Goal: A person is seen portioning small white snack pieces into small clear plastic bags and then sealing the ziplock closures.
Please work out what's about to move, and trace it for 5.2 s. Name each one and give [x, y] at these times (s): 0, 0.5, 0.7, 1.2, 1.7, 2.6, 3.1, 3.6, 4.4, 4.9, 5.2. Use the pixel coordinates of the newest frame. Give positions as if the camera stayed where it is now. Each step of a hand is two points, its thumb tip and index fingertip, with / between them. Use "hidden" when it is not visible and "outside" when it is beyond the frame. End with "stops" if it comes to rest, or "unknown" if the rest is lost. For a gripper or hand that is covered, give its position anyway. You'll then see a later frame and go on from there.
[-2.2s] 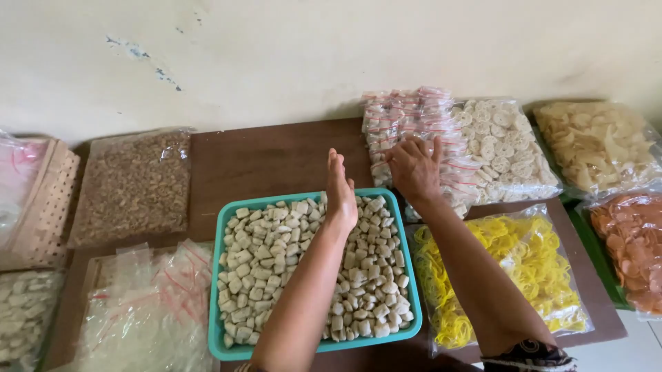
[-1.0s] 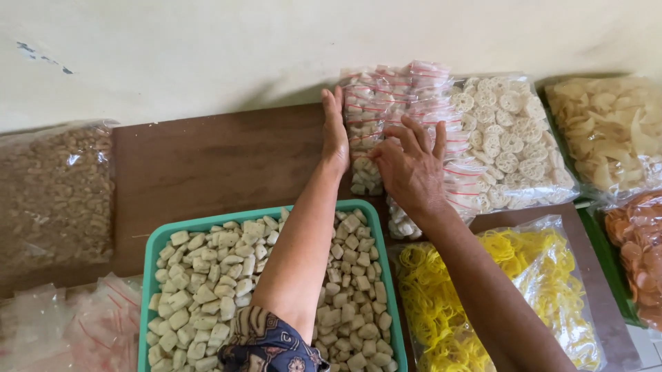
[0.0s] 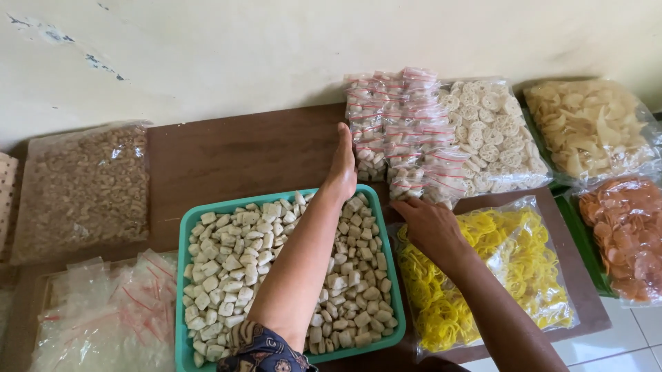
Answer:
small clear ziplock bag with red seal: hidden hidden hidden hidden hidden [65, 356] [279, 279] [285, 286] [288, 286] [288, 285] [300, 263]
left hand: [342, 116]/[348, 136] [299, 185]/[305, 163] [218, 278]/[223, 253] [133, 323]/[104, 310] [135, 316]/[99, 312] [51, 359]/[48, 358] [283, 275]/[280, 262] [292, 282]/[283, 278] [289, 273]/[278, 282] [285, 272]/[279, 285] [279, 294]/[272, 254]
right hand: [413, 223]/[393, 205] [411, 224]/[391, 213] [375, 251]/[366, 242] [329, 267]/[316, 262] [318, 282]/[310, 273] [323, 280]/[310, 274] [296, 292]/[298, 281] [302, 293]/[302, 271] [290, 305]/[281, 282] [287, 302]/[285, 286] [318, 272]/[321, 263]

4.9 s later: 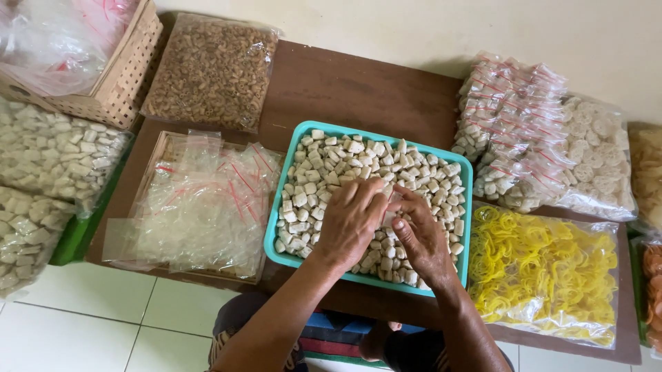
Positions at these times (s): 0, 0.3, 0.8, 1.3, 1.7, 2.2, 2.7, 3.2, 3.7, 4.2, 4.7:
small clear ziplock bag with red seal: [388, 207] [401, 193] [397, 199] [395, 200] [397, 199] [415, 192] [400, 197] [407, 205] [379, 180] [392, 193] [400, 208]
small white snack piece: hidden hidden hidden hidden hidden hidden hidden hidden hidden [426, 206] [407, 203]
left hand: [383, 197]/[377, 205] [367, 215]/[394, 170] [369, 188]/[370, 186] [363, 189]/[360, 178] [359, 191]/[362, 186] [356, 191]/[356, 180] [390, 213]/[390, 205] [395, 212]/[396, 210] [368, 186]/[370, 185] [376, 198]/[384, 201] [388, 211]/[395, 214]
right hand: [393, 216]/[385, 206] [413, 207]/[415, 202] [417, 209]/[422, 205] [416, 209]/[420, 206] [416, 209]/[419, 206] [442, 196]/[446, 194] [409, 199]/[400, 202] [413, 198]/[407, 199] [367, 270]/[357, 262] [425, 212]/[425, 201] [419, 204]/[411, 203]

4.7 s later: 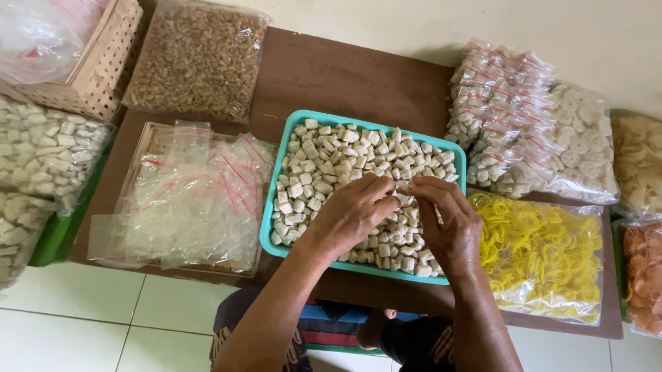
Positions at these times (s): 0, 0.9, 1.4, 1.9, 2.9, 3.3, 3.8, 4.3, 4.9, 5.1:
small clear ziplock bag with red seal: [396, 196] [381, 178] [390, 178] [398, 187] [392, 184] [395, 186] [374, 170] [379, 174] stops
left hand: [384, 199]/[392, 203] [362, 180]/[377, 176] [367, 186]/[382, 184] [372, 195]/[387, 197] [373, 194]/[387, 193] [373, 197]/[389, 194] [353, 180]/[367, 174] [358, 183]/[374, 178] [362, 186]/[375, 182] [362, 186]/[374, 185]
right hand: [416, 191]/[409, 190] [399, 206]/[393, 191] [422, 185]/[425, 171] [429, 180]/[416, 169] [425, 181]/[438, 174] [426, 183]/[415, 174] [392, 156]/[389, 140] [402, 202]/[396, 182] [423, 164]/[408, 152] [409, 176]/[404, 161]

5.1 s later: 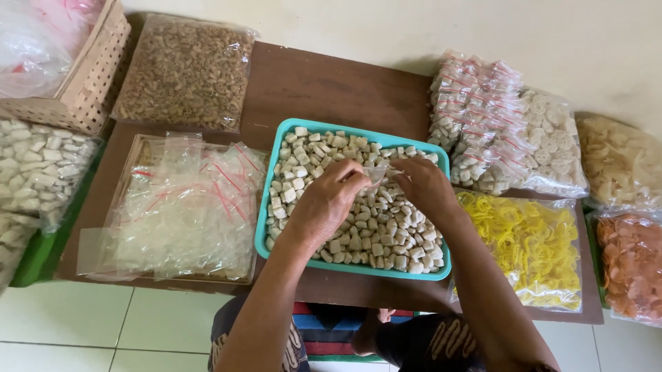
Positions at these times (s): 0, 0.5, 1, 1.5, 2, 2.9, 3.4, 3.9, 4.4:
small clear ziplock bag with red seal: [373, 178] [373, 176] [373, 188] [373, 179] [376, 189] [372, 183] [373, 184] [375, 187] [379, 190]
right hand: [397, 178]/[392, 164] [399, 165]/[400, 149] [404, 178]/[375, 181] [404, 200]/[398, 192] [382, 187]/[380, 180] [421, 177]/[418, 160] [416, 180]/[414, 169] [387, 185]/[385, 171] [397, 205]/[397, 164]

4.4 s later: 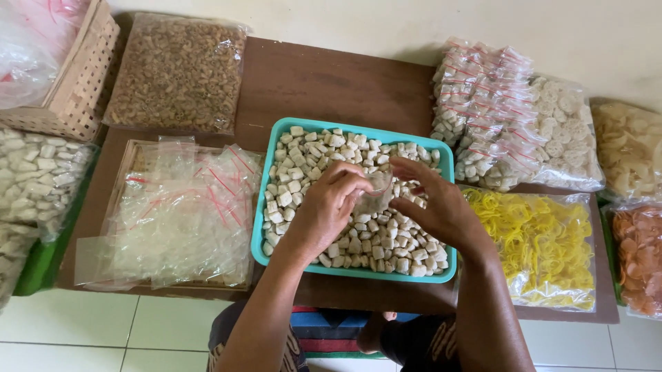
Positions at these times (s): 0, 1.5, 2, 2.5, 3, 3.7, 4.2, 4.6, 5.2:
small clear ziplock bag with red seal: [374, 193] [378, 206] [375, 204] [377, 207] [375, 204] [366, 186] [367, 188] [367, 197] [377, 214]
left hand: [360, 192]/[370, 189] [386, 209]/[385, 194] [372, 218]/[373, 192] [376, 193]/[384, 190] [381, 223]/[377, 203] [378, 201]/[371, 180] [377, 206]/[372, 182] [375, 209]/[374, 191] [388, 230]/[387, 211]
right hand: [395, 208]/[394, 164] [394, 199]/[391, 184] [392, 209]/[389, 185] [394, 207]/[389, 194] [397, 209]/[388, 199] [418, 222]/[411, 207] [416, 223]/[416, 212] [418, 212]/[419, 200] [400, 205]/[398, 199]

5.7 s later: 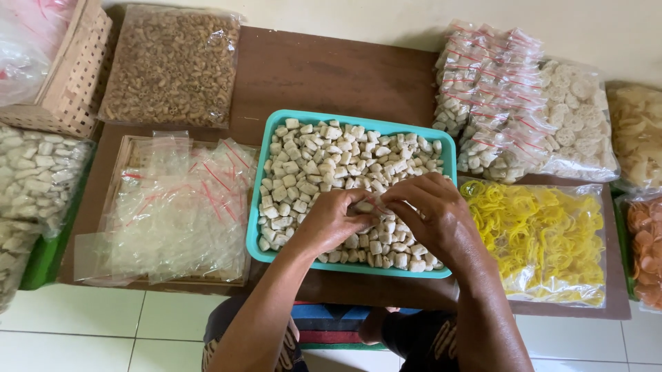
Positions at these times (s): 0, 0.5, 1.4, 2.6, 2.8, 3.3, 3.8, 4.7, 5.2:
small clear ziplock bag with red seal: [370, 210] [370, 210] [375, 204] [376, 196] [378, 203] [381, 213] [376, 212] [378, 215] [381, 204]
left hand: [381, 225]/[381, 209] [374, 189]/[388, 183] [375, 188]/[390, 172] [379, 209]/[381, 189] [382, 214]/[381, 199] [374, 203]/[383, 199] [374, 189]/[385, 184] [375, 186]/[389, 173] [382, 210]/[378, 164]
right hand: [388, 203]/[382, 199] [389, 214]/[381, 187] [403, 200]/[386, 188] [411, 192]/[415, 181] [402, 195]/[399, 183] [391, 202]/[388, 195] [387, 211]/[380, 195] [387, 205]/[381, 192] [402, 192]/[392, 168]

